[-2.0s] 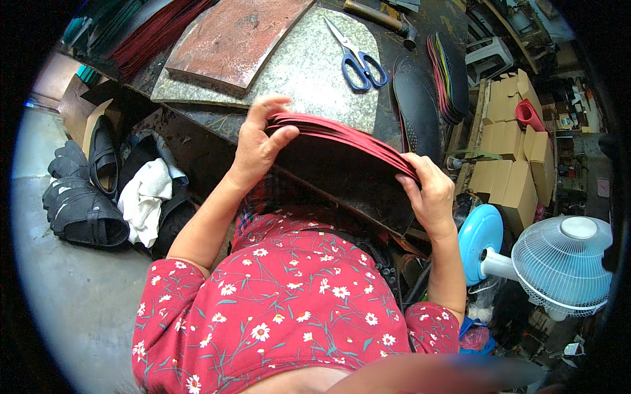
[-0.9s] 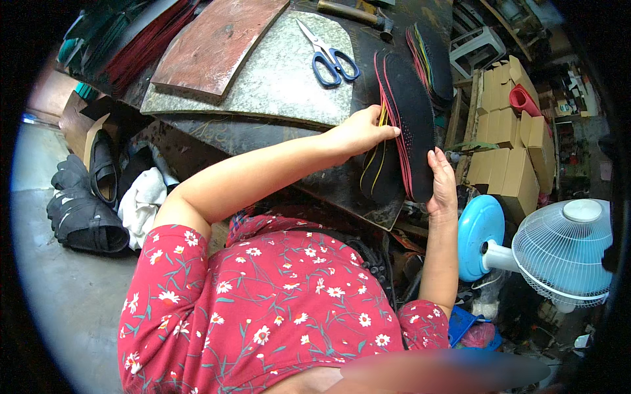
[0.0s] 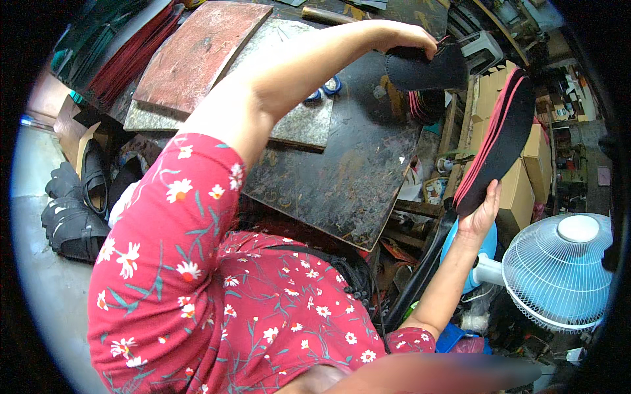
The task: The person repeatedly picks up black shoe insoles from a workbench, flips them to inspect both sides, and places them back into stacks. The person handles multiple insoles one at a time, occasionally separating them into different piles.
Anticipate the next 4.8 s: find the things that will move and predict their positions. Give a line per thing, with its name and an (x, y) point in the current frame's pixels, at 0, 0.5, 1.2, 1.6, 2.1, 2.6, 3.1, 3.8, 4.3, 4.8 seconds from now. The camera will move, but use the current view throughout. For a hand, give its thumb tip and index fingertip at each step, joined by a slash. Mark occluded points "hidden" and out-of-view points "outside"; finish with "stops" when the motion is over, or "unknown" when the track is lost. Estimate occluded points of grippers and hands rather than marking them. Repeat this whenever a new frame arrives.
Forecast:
stack of black insoles with red edges: (498, 138) (433, 68) (460, 86) stops
small stack of black insoles with yellow edges: (426, 67) (398, 65) (400, 70) stops
single black insole: hidden hidden hidden hidden hidden hidden hidden (137, 16) (138, 17) (170, 10)
single black insole: hidden hidden hidden hidden hidden hidden hidden (136, 13) (139, 13) (183, 1)
left hand: (433, 59)/(435, 63) (403, 56)/(402, 39) (161, 32)/(157, 12) (139, 38)/(123, 14) (134, 28)/(125, 15) (140, 31)/(123, 12) (141, 37)/(135, 12) (93, 45)/(86, 46) (114, 45)/(114, 42) (137, 54)/(150, 41)
right hand: (494, 181)/(494, 166) (454, 86)/(454, 85) (366, 149)/(379, 117) (369, 150)/(379, 121) (369, 146)/(378, 117) (354, 141)/(355, 114) (215, 77)/(191, 68) (163, 15)/(174, 17) outside/(189, 4) (192, 13)/(190, 9)

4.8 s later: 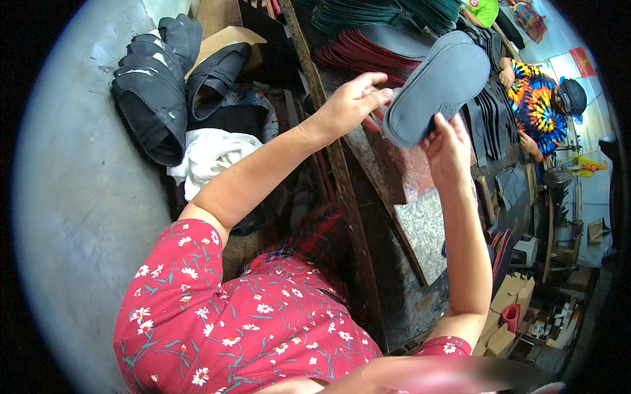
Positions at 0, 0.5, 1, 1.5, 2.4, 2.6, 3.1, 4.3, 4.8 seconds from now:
single black insole: (426, 84) (424, 166) (429, 189) (427, 186) (432, 190) (433, 191) (434, 195) (434, 201) (435, 212)
single black insole: (439, 94) (436, 178) (457, 209) (436, 189) (439, 193) (440, 194) (442, 197) (441, 201) (466, 213)
left hand: (392, 93)/(393, 82) (407, 176)/(414, 165) (403, 181)/(412, 171) (411, 141)/(417, 115) (409, 76)/(411, 51) (408, 76)/(414, 57) (416, 70)/(436, 54) (402, 66)/(419, 53) (402, 71)/(414, 56)
right hand: (437, 112)/(434, 101) (418, 211)/(415, 202) (441, 228)/(440, 217) (436, 203)/(435, 197) (437, 208)/(434, 200) (437, 207)/(434, 200) (437, 208)/(435, 201) (437, 206)/(434, 197) (468, 222)/(466, 209)

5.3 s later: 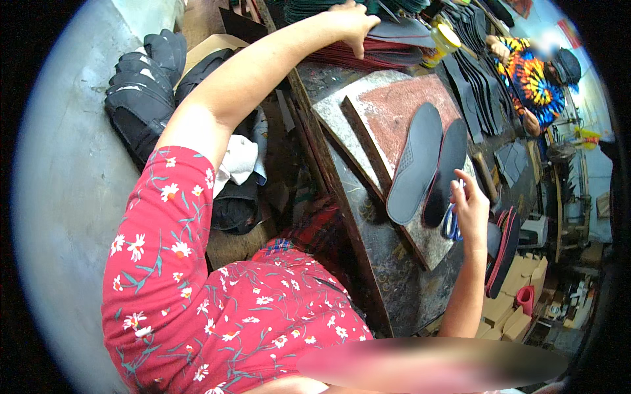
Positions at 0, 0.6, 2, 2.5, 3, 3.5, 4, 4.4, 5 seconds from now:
thick stack of black insoles with red edges: hidden hidden (400, 40) (403, 33) (406, 29) (386, 146) (397, 215) (404, 220) (361, 176)
left hand: (358, 56)/(375, 22) (367, 44)/(365, 30) (383, 40)/(404, 18) (378, 42)/(391, 21) (380, 50)/(390, 17) (403, 192)/(400, 155) (386, 215)/(397, 196) (379, 242)/(400, 209) (343, 184)/(362, 171)
right hand: (453, 184)/(457, 173) (422, 188)/(425, 171) (426, 34)/(423, 43) (421, 22)/(419, 34) (423, 28)/(423, 29) (448, 169)/(433, 154) (417, 267)/(446, 222) (390, 245)/(439, 207) (429, 206)/(456, 183)

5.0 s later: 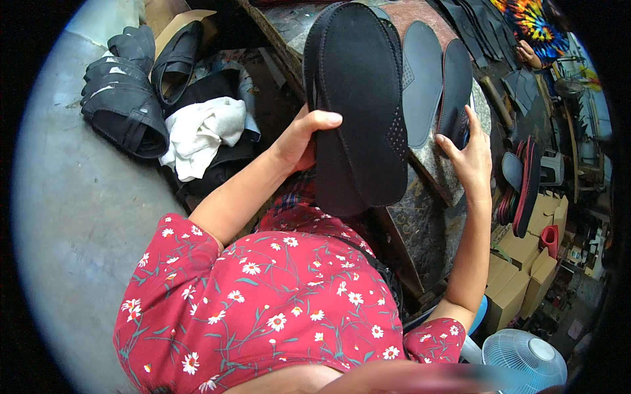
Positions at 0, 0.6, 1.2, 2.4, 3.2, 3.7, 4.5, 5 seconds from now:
single black insole: (455, 94) (478, 106) (476, 109) hidden hidden hidden hidden hidden
thick stack of black insoles with red edges: (357, 108) (360, 111) (383, 110) (410, 126) (391, 126) (404, 131) (391, 119) (394, 121)
left hand: (336, 118)/(358, 104) (338, 106)/(360, 106) (359, 105)/(379, 103) (393, 132)/(395, 102) (388, 134)/(390, 106) (390, 142)/(398, 114) (378, 133)/(389, 105) (382, 129)/(392, 104)
right hand: (443, 137)/(469, 108) (473, 148)/(500, 123) (440, 168)/(453, 140) (455, 162)/(467, 145) (472, 152)/(486, 140) (437, 168)/(449, 147) (478, 148)/(491, 133) (472, 159)/(486, 144)

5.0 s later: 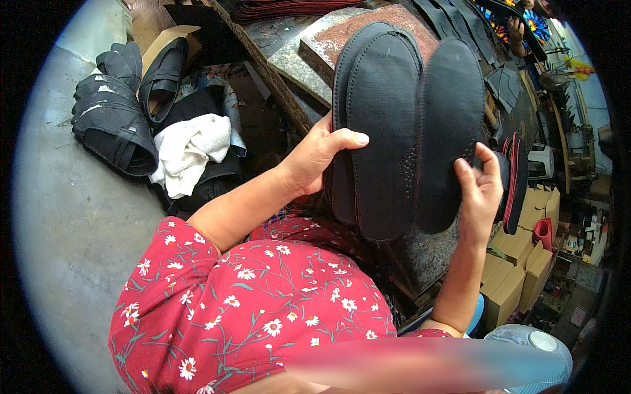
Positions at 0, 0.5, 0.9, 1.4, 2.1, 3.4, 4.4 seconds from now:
thick stack of black insoles with red edges: (378, 130) (400, 135) (383, 131) (374, 128) (376, 126) (372, 125) (392, 134)
left hand: (366, 139)/(376, 113) (380, 149)/(385, 119) (372, 147)/(375, 115) (363, 137)/(368, 110) (366, 140)/(373, 113) (362, 135)/(381, 117) (376, 140)/(388, 121)
right hand: (458, 160)/(471, 144) (428, 171)/(434, 155) (453, 162)/(468, 144) (466, 155)/(470, 152) (455, 154)/(462, 161) (450, 162)/(453, 159) (424, 176)/(433, 187)

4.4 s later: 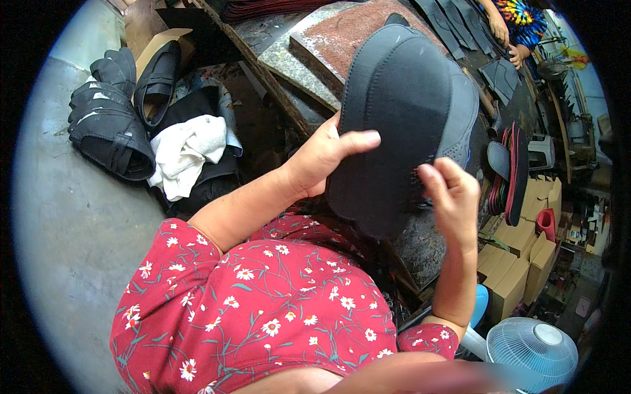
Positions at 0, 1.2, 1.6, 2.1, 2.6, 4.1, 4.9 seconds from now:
thick stack of black insoles with red edges: (389, 128) (375, 119) (401, 130) (430, 136) (442, 133) (435, 182) (442, 179)
left hand: (372, 135)/(384, 115) (365, 123)/(379, 106) (379, 144)/(386, 115) (400, 172)/(411, 144) (403, 196)/(408, 142) (423, 162)/(471, 107) (444, 167)/(473, 122)
right hand: (423, 170)/(432, 181) (446, 160)/(452, 174) (433, 164)/(443, 181) (451, 160)/(454, 182) (462, 159)/(478, 144) (459, 236)/(477, 198) (454, 230)/(473, 212)

